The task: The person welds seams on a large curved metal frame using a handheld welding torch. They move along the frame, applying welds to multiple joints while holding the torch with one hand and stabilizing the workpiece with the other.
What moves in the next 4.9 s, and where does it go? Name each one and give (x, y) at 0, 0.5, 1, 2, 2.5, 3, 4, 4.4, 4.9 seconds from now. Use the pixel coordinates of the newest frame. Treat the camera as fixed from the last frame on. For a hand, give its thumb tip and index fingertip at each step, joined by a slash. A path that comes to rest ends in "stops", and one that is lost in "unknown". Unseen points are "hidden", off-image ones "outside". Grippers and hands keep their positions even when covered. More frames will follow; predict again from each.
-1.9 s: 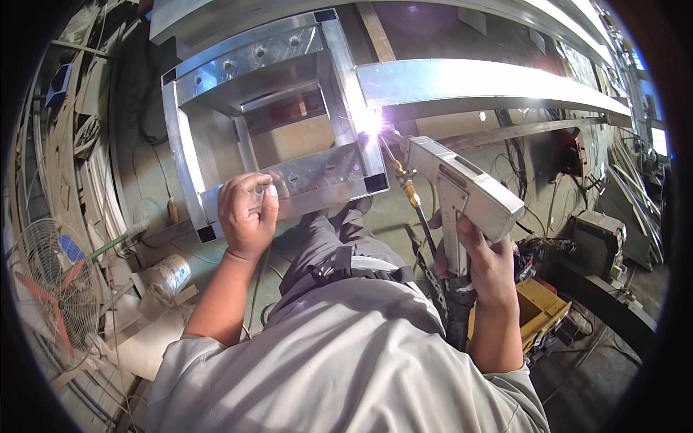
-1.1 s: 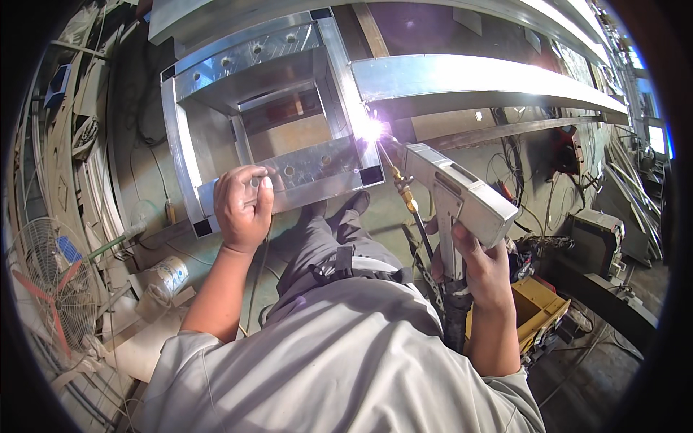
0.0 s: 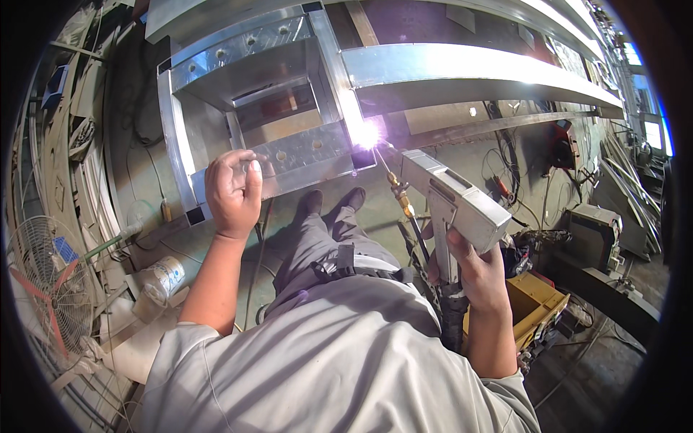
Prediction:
handheld laser welding torch: (448, 198) (451, 209) (451, 218) (458, 223) (446, 190) (445, 189) (446, 207) (460, 224) (435, 211)
left hand: (254, 164)/(247, 156) (254, 164)/(247, 155) (253, 161)/(246, 154) (248, 163)/(234, 147) (252, 167)/(237, 151) (251, 167)/(237, 152) (248, 166)/(235, 150) (225, 167)/(214, 151) (232, 174)/(223, 158)
right hand: (448, 232)/(441, 205) (447, 244)/(443, 215) (446, 253)/(444, 221) (453, 261)/(451, 229) (444, 221)/(438, 202) (441, 222)/(436, 201) (440, 241)/(438, 215) (455, 263)/(456, 228) (426, 254)/(425, 222)

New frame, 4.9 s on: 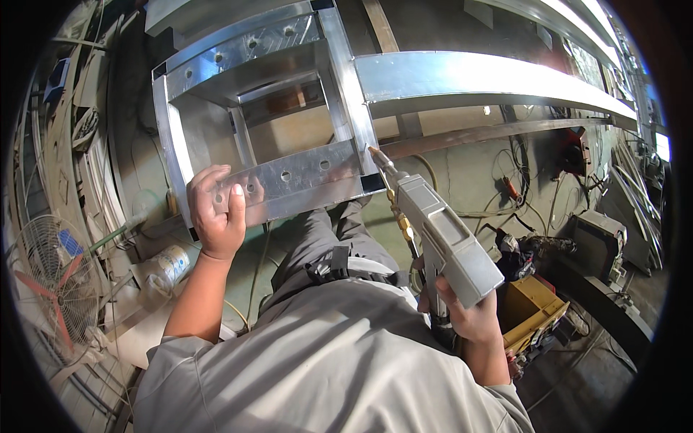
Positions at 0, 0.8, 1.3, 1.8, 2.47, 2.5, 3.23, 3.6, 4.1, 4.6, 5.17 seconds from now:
handheld laser welding torch: (444, 240) (439, 276) (441, 278) (470, 240) (544, 105) (545, 102) (493, 51) (479, 46) stops
left hand: (236, 186)/(225, 171) (236, 197)/(226, 181) (233, 198)/(222, 181) (239, 181)/(231, 170) (435, 145)/(416, 137) (436, 139)/(416, 132) (438, 84)/(407, 95) (438, 83)/(409, 94) (438, 84)/(404, 96) stops
right hand: (430, 283)/(432, 250) (420, 327)/(428, 274) (420, 328)/(430, 276) (464, 287)/(465, 235) (566, 144)/(547, 119) (570, 139)/(550, 114) (526, 71)/(499, 56) (510, 61)/(485, 51) (512, 64)/(482, 49) (508, 66)/(481, 52) (511, 68)/(484, 55)

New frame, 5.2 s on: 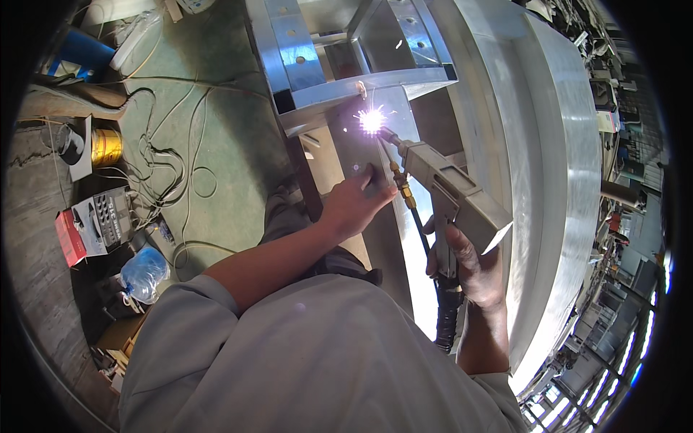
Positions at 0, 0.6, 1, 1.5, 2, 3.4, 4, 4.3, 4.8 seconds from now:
handheld laser welding torch: (450, 196) (452, 205) (454, 211) (454, 216) (454, 228) (453, 255) (452, 266) (451, 270) (450, 278)
left hand: (394, 191)/(367, 169) (395, 191)/(366, 167) (387, 189)/(367, 168) (400, 217)/(375, 197) (391, 216)/(378, 206) (396, 210)/(383, 204) (395, 238)/(384, 222) stops
right hand: (446, 233)/(444, 213) (446, 243)/(447, 219) (448, 249)/(446, 225) (446, 256)/(448, 228) (446, 271)/(448, 242) (445, 291)/(447, 264) (443, 300)/(445, 275) (443, 306)/(445, 277) (442, 313)/(444, 284)

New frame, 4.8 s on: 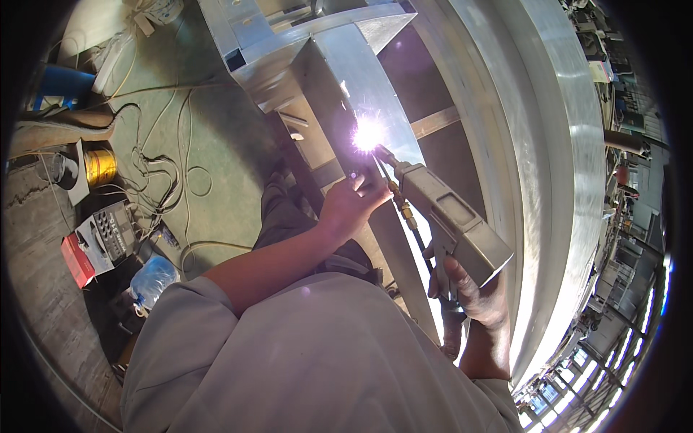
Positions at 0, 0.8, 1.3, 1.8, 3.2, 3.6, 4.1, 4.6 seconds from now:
handheld laser welding torch: (448, 221) (450, 237) (451, 245) (450, 253) (448, 276) (448, 281) (448, 288) (468, 313)
left hand: (384, 189)/(372, 177) (394, 207)/(380, 193) (391, 222)/(383, 208) (392, 222)/(382, 207) (397, 230)/(379, 203) (400, 237)/(385, 207) (399, 237)/(378, 204) (412, 246)/(378, 197)
right hand: (446, 265)/(444, 230) (446, 278)/(445, 240) (446, 287)/(445, 251) (440, 295)/(440, 267) (436, 316)/(440, 287) (437, 328)/(442, 291) (443, 328)/(445, 294) (459, 355)/(460, 316)

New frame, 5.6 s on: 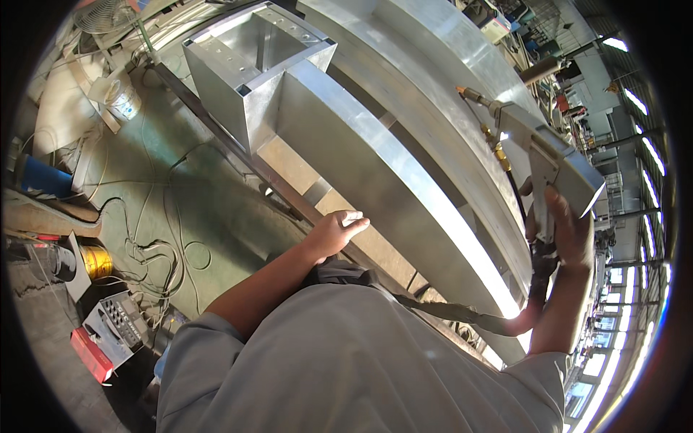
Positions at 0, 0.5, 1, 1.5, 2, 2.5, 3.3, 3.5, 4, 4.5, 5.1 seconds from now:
handheld laser welding torch: (544, 157) (505, 77) (418, 58) (398, 59) (386, 57) (384, 59) (383, 59) (384, 59) (386, 62) (389, 63) (393, 68)
left hand: (366, 221)/(362, 219) (368, 223)/(363, 222) (277, 269)/(270, 274) (330, 189)/(324, 190) (398, 162)/(393, 152) (398, 167)/(391, 155) (398, 166)/(389, 157) (397, 166)/(388, 156) (397, 166)/(388, 157) (400, 167)/(391, 161) (403, 168)/(394, 165)
right hand: (549, 187)/(540, 167) (523, 92)/(501, 88) (428, 61)/(420, 80) (410, 62)/(401, 76) (399, 63)/(392, 75) (394, 66)/(391, 81) (393, 63)/(393, 86) (394, 64)/(392, 85) (397, 67)/(398, 88) (401, 66)/(402, 91) (406, 71)/(399, 85)

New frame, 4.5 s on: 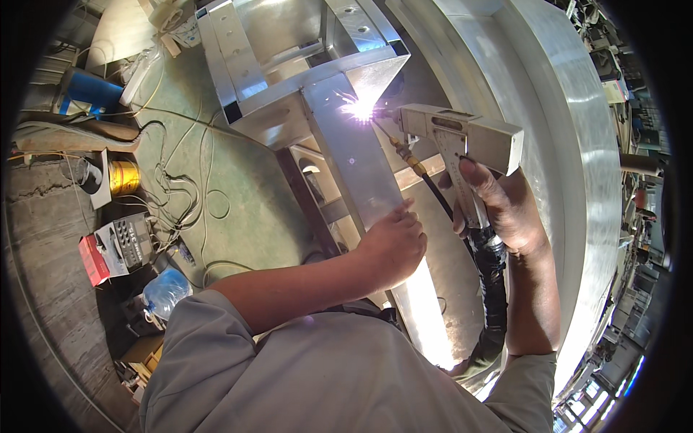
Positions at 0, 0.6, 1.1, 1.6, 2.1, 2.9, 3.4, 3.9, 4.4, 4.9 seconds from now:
handheld laser welding torch: (455, 137) (458, 146) (460, 153) (463, 163) (466, 173) (469, 189) (471, 202) (472, 209) (474, 218) (473, 223)
left hand: (415, 255)/(409, 242) (416, 258)/(411, 247) (416, 257)/(411, 246) (416, 258)/(411, 244) (414, 258)/(410, 242) (416, 256)/(413, 238) (417, 280)/(425, 255) stops
right hand: (465, 160)/(453, 189) (469, 175)/(459, 169) (472, 178)/(459, 189) (473, 190)/(462, 196) (474, 205)/(473, 182) (473, 226)/(479, 192) (483, 235)/(470, 218) (474, 244)/(481, 208) (474, 251)/(474, 227) (476, 258)/(479, 226)

